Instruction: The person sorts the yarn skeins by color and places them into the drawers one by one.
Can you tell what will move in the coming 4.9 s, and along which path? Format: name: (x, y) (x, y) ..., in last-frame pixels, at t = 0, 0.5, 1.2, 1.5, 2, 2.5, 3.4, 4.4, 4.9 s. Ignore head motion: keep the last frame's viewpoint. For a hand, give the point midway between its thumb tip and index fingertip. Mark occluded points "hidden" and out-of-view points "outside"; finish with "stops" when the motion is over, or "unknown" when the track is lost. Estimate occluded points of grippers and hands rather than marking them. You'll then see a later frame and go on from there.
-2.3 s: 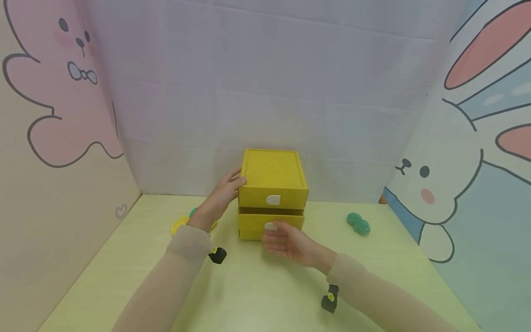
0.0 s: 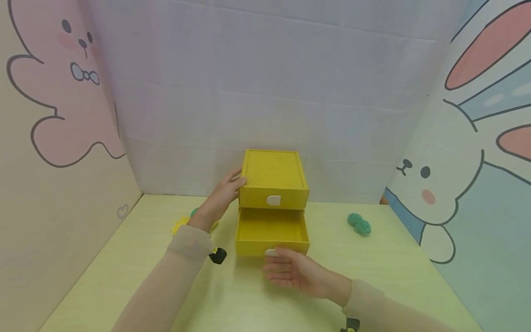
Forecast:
green yarn skein: (359, 224) (359, 224) (359, 224) (359, 224) (359, 224) (359, 224) (357, 221) (341, 223) (326, 220)
right hand: (269, 253) (267, 257) (271, 259) (287, 268) (321, 263) (344, 232) (355, 218) (338, 223) (321, 219)

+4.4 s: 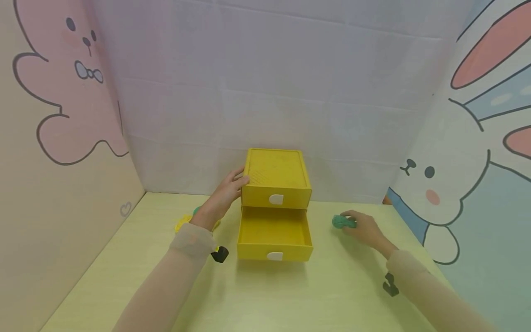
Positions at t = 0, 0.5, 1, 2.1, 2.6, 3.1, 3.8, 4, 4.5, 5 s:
green yarn skein: (344, 222) (329, 219) (311, 216) (268, 229) (261, 230) stops
right hand: (340, 222) (324, 219) (304, 216) (261, 230) (254, 231) (253, 230) (268, 204) (281, 185) (302, 165) (306, 170)

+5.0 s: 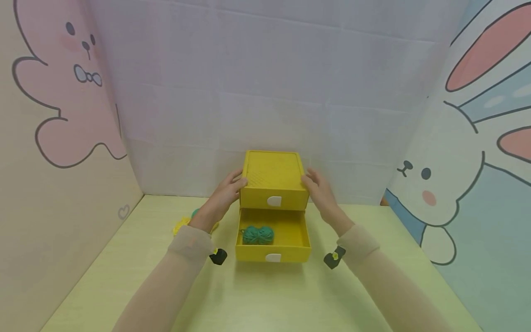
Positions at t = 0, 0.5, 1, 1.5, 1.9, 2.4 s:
left hand: (244, 173) (244, 174) (245, 173) (237, 173) (221, 182) (209, 204)

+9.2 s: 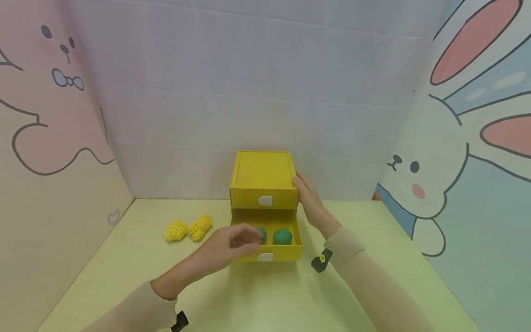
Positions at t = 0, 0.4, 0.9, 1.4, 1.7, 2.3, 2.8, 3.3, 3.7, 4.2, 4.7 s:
yellow drawer with white handle: (265, 240) (265, 240) (265, 240) (265, 240) (266, 239) (265, 232) (264, 225) (263, 221) stops
left hand: (259, 243) (260, 255) (262, 262) (266, 258) (268, 258) (267, 242) (267, 231) (266, 226) stops

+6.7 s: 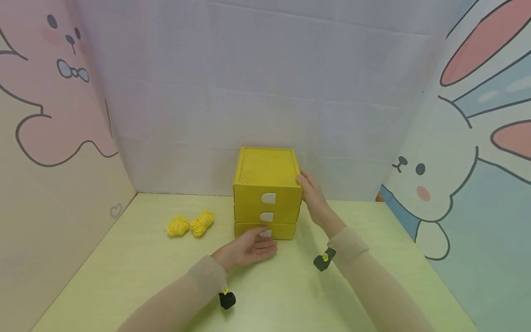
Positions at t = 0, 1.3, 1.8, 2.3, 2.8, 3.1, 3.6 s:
yellow drawer with white handle: (265, 231) (265, 235) (265, 239) (265, 243) (265, 247) stops
left hand: (267, 234) (268, 243) (268, 251) (269, 257) (269, 264) (269, 270) (269, 272)

